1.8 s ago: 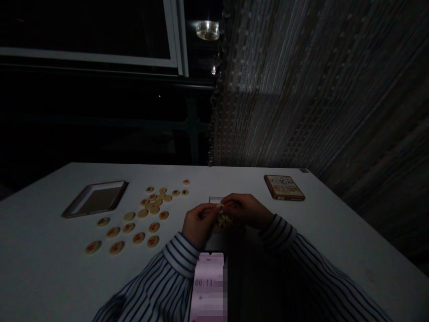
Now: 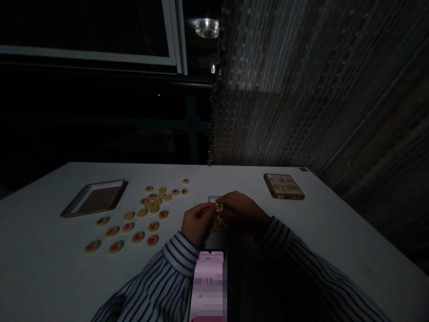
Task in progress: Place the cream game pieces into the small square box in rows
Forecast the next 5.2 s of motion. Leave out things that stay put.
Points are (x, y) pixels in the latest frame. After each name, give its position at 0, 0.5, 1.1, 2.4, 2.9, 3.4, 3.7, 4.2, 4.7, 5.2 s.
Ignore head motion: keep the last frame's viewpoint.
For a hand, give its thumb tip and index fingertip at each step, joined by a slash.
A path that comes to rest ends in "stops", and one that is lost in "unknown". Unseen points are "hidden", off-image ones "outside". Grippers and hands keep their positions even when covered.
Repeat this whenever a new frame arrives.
round cream game piece with dark character: (220, 207) (221, 207) (230, 197) (234, 198) (235, 199) (236, 201) (236, 202) (235, 204) stops
left hand: (217, 207)/(218, 206) (216, 208)/(217, 205) (208, 211)/(208, 205) (209, 214)/(210, 208) stops
right hand: (221, 214)/(216, 203) (222, 213)/(218, 203) (232, 203)/(227, 193) (236, 202)/(232, 194) (236, 203)/(233, 196) (236, 205)/(233, 200) (236, 205)/(234, 201) (235, 206)/(234, 203) stops

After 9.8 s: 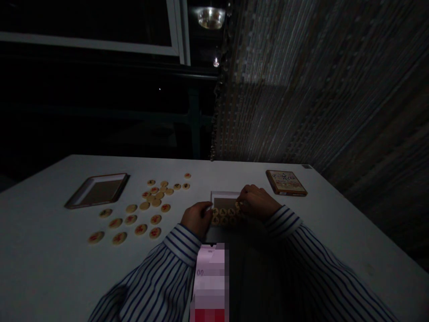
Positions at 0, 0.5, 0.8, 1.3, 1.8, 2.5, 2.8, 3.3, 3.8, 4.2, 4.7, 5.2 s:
left hand: (211, 211)/(212, 203) (211, 210)/(212, 204) (211, 210)/(212, 204) (211, 210)/(212, 204) (209, 207)/(210, 201) (182, 214)/(181, 208) (152, 232)/(152, 225) (135, 248)/(137, 237) (133, 246)/(133, 235) (132, 248)/(132, 235) (116, 249)/(116, 236) (107, 254)/(106, 241)
right hand: (242, 207)/(238, 202) (242, 208)/(236, 203) (242, 211)/(236, 208) (242, 211)/(237, 210) (245, 190)/(242, 189) (249, 186)/(242, 180) (242, 192)/(235, 186) (223, 216)/(216, 208) (235, 200)/(227, 186) (223, 193)/(216, 180) (196, 208)/(189, 201) (183, 223)/(176, 217)

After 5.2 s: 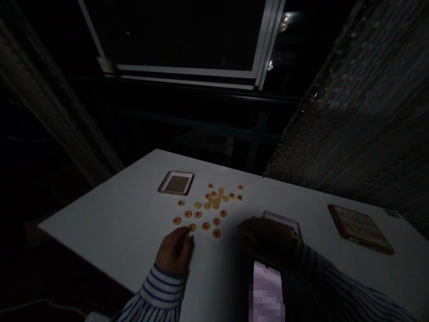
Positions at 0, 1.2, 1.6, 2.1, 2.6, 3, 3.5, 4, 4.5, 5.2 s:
round cream game piece with dark character: (181, 203) (181, 203) (180, 202) (183, 201) (201, 202) (217, 206) (236, 211) (252, 216) (266, 222) (278, 223)
left hand: (190, 239)/(188, 229) (179, 207)/(178, 199) (180, 204)/(181, 198) (184, 204)/(185, 195) (204, 206)/(203, 198) (222, 211)/(218, 202) (243, 214)/(240, 208) (256, 215)/(255, 210) (269, 221)/(266, 213) (280, 223)/(278, 219)
right hand: (248, 237)/(239, 229) (196, 209)/(194, 206) (196, 207)/(191, 203) (205, 205)/(200, 198) (221, 206)/(213, 198) (235, 210)/(227, 200) (255, 217)/(246, 205) (270, 223)/(261, 211) (277, 227)/(268, 220) (284, 229)/(277, 220)

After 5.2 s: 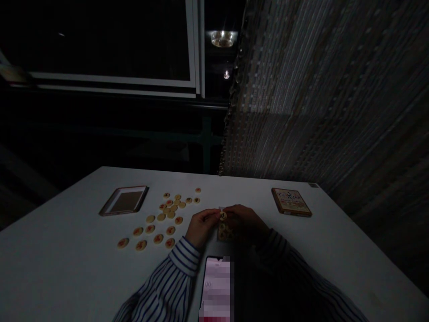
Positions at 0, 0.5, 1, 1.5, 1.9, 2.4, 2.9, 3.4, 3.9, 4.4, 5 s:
round cream game piece with dark character: (223, 216) (232, 209) (237, 206) (238, 209) (238, 213) (238, 216) (237, 219) stops
left hand: (221, 215)/(222, 212) (220, 213)/(221, 211) (218, 221)/(221, 217) (217, 223)/(220, 218) stops
right hand: (226, 219)/(222, 213) (233, 215)/(231, 206) (239, 210)/(236, 204) (241, 216)/(237, 208) (242, 219)/(238, 213) (240, 220)/(242, 220) stops

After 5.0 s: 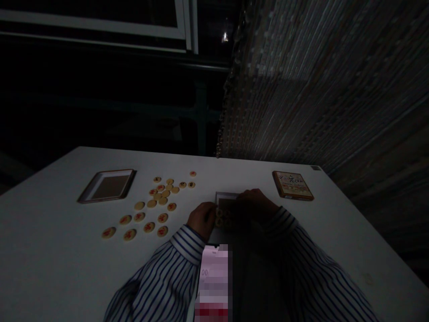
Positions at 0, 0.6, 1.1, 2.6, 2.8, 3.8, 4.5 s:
left hand: (213, 211)/(218, 207) (213, 211)/(218, 207) (213, 212)/(217, 207) (213, 211)/(218, 207) (213, 211)/(218, 207) (207, 207)/(210, 203) (176, 221)/(177, 211)

